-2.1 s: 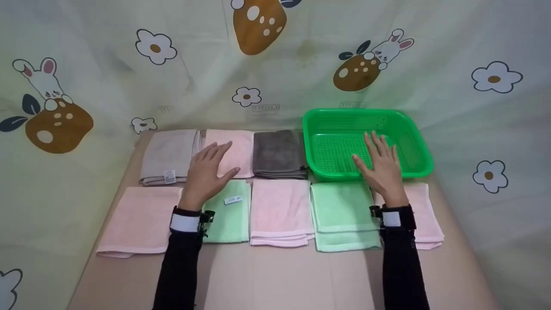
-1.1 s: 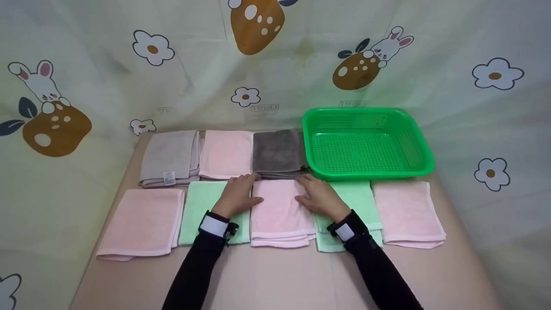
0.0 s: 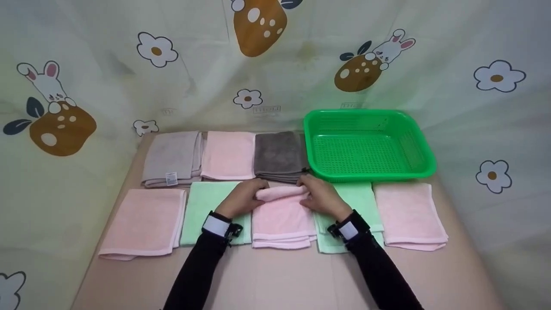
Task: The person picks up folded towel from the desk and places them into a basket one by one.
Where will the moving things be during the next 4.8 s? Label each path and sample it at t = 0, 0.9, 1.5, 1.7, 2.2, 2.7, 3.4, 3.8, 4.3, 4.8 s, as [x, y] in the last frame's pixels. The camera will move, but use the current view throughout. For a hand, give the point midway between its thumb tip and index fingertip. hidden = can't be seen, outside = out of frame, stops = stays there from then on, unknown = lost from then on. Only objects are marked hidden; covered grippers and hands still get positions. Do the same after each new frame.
pink folded towel: [283, 215] [283, 216] [286, 184] [286, 186] [287, 182] [317, 155] [356, 130] [351, 141] [346, 148] [340, 152]
left hand: [263, 200] [261, 199] [256, 178] [255, 174] [250, 166] [288, 144] [331, 124] [328, 136] [323, 149] [319, 162]
right hand: [295, 197] [298, 200] [307, 176] [308, 173] [311, 168] [341, 141] [376, 113] [364, 125] [356, 137] [349, 156]

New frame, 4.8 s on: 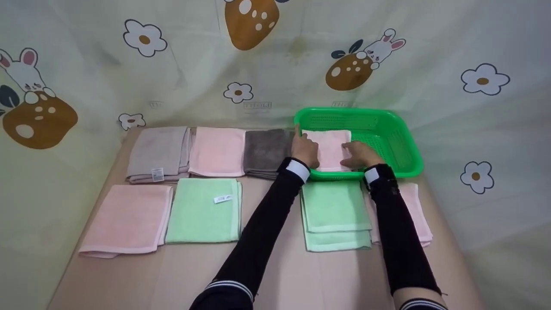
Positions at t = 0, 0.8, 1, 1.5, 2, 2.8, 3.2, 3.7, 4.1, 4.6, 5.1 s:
green folded towel with tag: [204, 210] [204, 210] [204, 210] [204, 210] [204, 210] [204, 210] [216, 202] [258, 206] [276, 208] stops
left hand: [309, 161] [310, 162] [308, 162] [315, 154] [309, 143] unknown
right hand: [338, 155] [339, 157] [338, 157] [339, 156] [338, 145] [339, 170] [340, 170] [339, 170] [339, 169] [314, 167] [281, 189]

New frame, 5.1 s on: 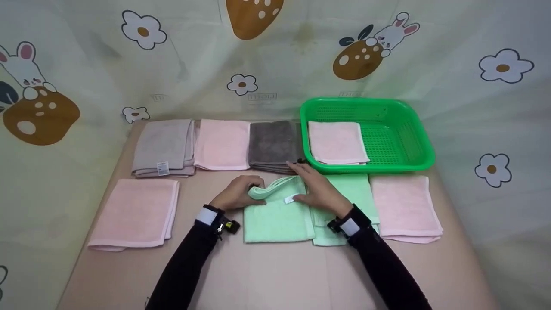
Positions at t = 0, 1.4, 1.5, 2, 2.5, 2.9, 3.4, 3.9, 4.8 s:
green folded towel with tag: [278, 211] [273, 197] [274, 196] [289, 169] [317, 143] [343, 127] [347, 134] [341, 140] [335, 141]
left hand: [261, 202] [260, 178] [260, 177] [266, 149] [289, 130] [320, 118] [327, 126] [317, 138] [314, 151]
right hand: [286, 183] [287, 181] [288, 181] [305, 156] [335, 128] [362, 112] [362, 122] [354, 129] [347, 144]

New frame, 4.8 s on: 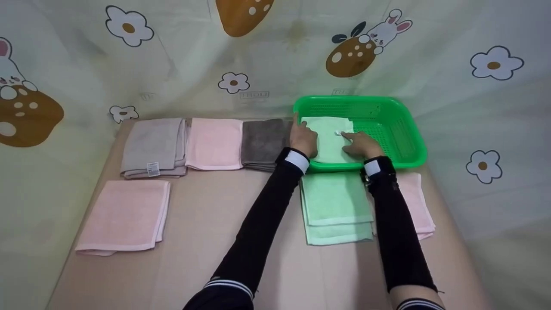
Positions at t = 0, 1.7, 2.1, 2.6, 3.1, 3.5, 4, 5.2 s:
peach-pink folded towel: [125, 216] hidden [133, 215] [208, 209] [249, 210] [254, 210] [255, 209] [268, 202]
right hand: [340, 142] [345, 160] [345, 160] [347, 161] [346, 161] [338, 158] [328, 162] [268, 182]

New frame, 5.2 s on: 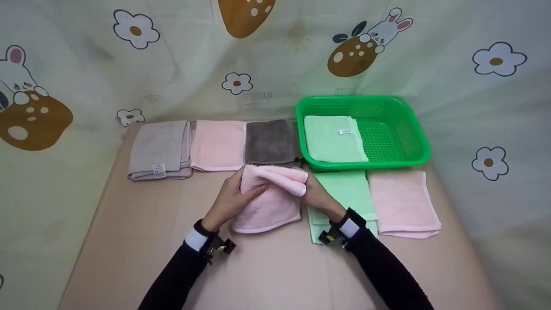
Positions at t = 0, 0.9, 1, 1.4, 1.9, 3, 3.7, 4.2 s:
peach-pink folded towel: [270, 199] [277, 191] [277, 191] [292, 171] [341, 127] [339, 131] [334, 137] [333, 137]
left hand: [259, 181] [252, 174] [252, 174] [257, 155] [316, 122] [322, 135] [321, 150] [320, 149]
right hand: [270, 180] [288, 167] [288, 165] [302, 146] [355, 109] [348, 126] [344, 140] [343, 143]

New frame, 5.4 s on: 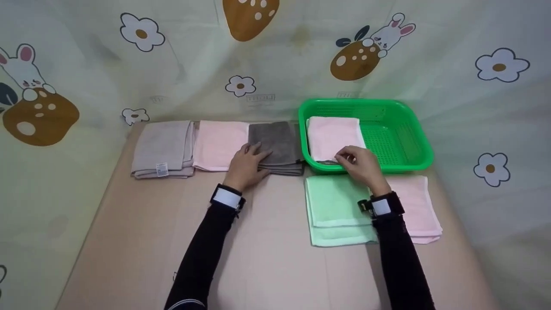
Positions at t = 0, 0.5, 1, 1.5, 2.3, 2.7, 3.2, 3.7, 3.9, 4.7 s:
light gray folded towel: [164, 149] [164, 149] [165, 149] [162, 172] [178, 204] [219, 207] [270, 206] stops
left hand: [267, 162] [176, 138] [155, 158] [147, 185] [162, 211] [202, 212] [251, 209] [246, 198] [246, 200] [254, 199]

